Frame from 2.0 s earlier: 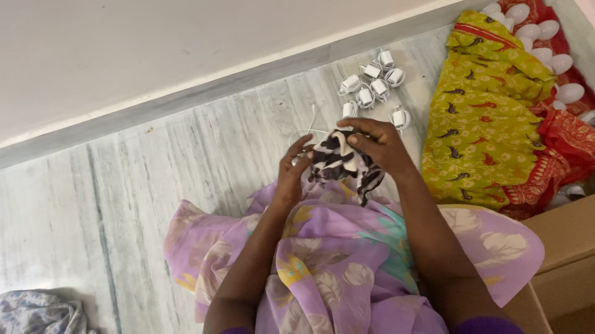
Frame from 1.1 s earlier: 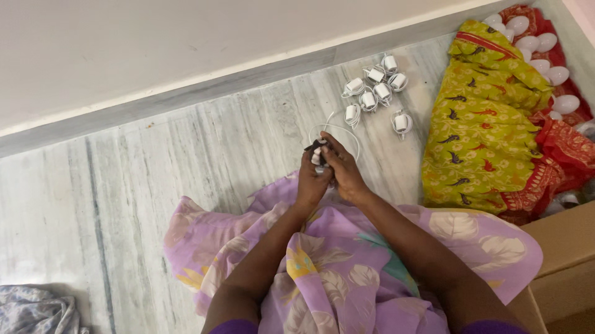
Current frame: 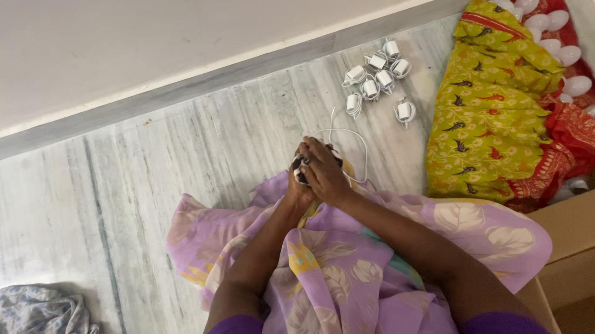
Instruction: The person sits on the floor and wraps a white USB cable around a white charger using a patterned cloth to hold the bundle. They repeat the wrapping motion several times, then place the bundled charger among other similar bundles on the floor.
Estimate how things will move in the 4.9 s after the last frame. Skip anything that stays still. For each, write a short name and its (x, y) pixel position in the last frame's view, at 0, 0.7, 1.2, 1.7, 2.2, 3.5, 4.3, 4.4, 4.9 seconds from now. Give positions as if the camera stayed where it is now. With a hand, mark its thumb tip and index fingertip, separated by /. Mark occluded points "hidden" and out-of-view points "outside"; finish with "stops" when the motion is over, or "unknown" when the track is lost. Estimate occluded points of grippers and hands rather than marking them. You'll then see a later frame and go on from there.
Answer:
dark and white patterned cloth: (305, 165) (303, 155) (335, 142) (308, 150) (321, 165) (314, 147) (327, 143) (326, 147) (311, 158)
left hand: (299, 148)/(315, 143) (308, 151)/(320, 147) (296, 142)/(316, 144) (294, 148)/(308, 141) (290, 139)/(302, 139) (303, 147)/(319, 141) (296, 147)/(320, 129) (297, 146)/(320, 128) (292, 148)/(311, 126)
right hand: (304, 169)/(301, 147) (305, 164)/(306, 147) (341, 129)/(338, 122) (312, 159)/(312, 144) (324, 146)/(317, 143) (324, 148)/(316, 133) (337, 134)/(334, 117) (334, 140)/(329, 122) (315, 164)/(304, 154)

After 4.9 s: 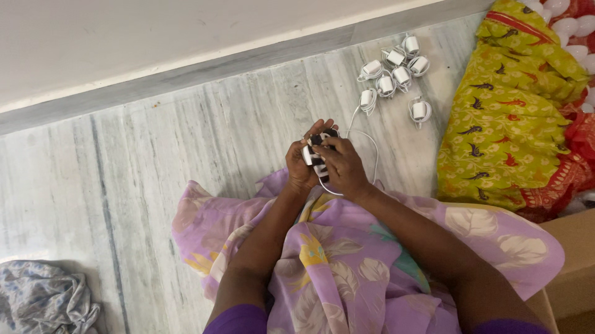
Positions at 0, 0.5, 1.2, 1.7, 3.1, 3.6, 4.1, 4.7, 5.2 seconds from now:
dark and white patterned cloth: (321, 153) (344, 153) (395, 142) (395, 142) (368, 131) (309, 151) (325, 145) (328, 164) (324, 168)
white charger with loose cable: (309, 155) (312, 152) (312, 148) (314, 150) (313, 158) (299, 162) (323, 157) (318, 146) (315, 147)
white charger with coiled cable: (419, 109) (419, 109) (418, 108) (400, 110) hidden (398, 107) stops
left hand: (302, 141)/(322, 120) (303, 139)/(317, 123) (306, 132)/(323, 121) (307, 134)/(325, 122) (302, 144)/(331, 126) (303, 141)/(326, 132) (316, 142)/(327, 135) (333, 135)/(324, 136) (322, 129)/(314, 127)
right hand: (324, 159)/(314, 148) (348, 137)/(344, 136) (406, 117)/(426, 107) (400, 115)/(408, 107) (388, 107)/(387, 104) (298, 168)/(298, 150) (333, 138)/(328, 137) (330, 148)/(320, 146) (326, 148)/(317, 152)

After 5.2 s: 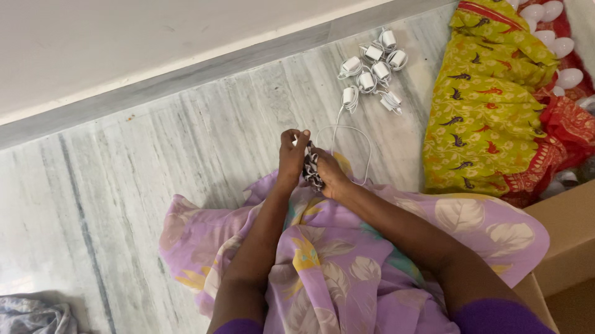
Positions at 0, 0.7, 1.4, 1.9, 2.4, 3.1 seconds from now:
left hand: (306, 130)/(299, 129) outside/(483, 304) (332, 225)/(265, 292) outside outside outside
right hand: (312, 149)/(303, 153) (310, 147)/(304, 153) (316, 144)/(311, 148) (316, 139)/(310, 148) (314, 143)/(308, 151) (321, 143)/(315, 149)

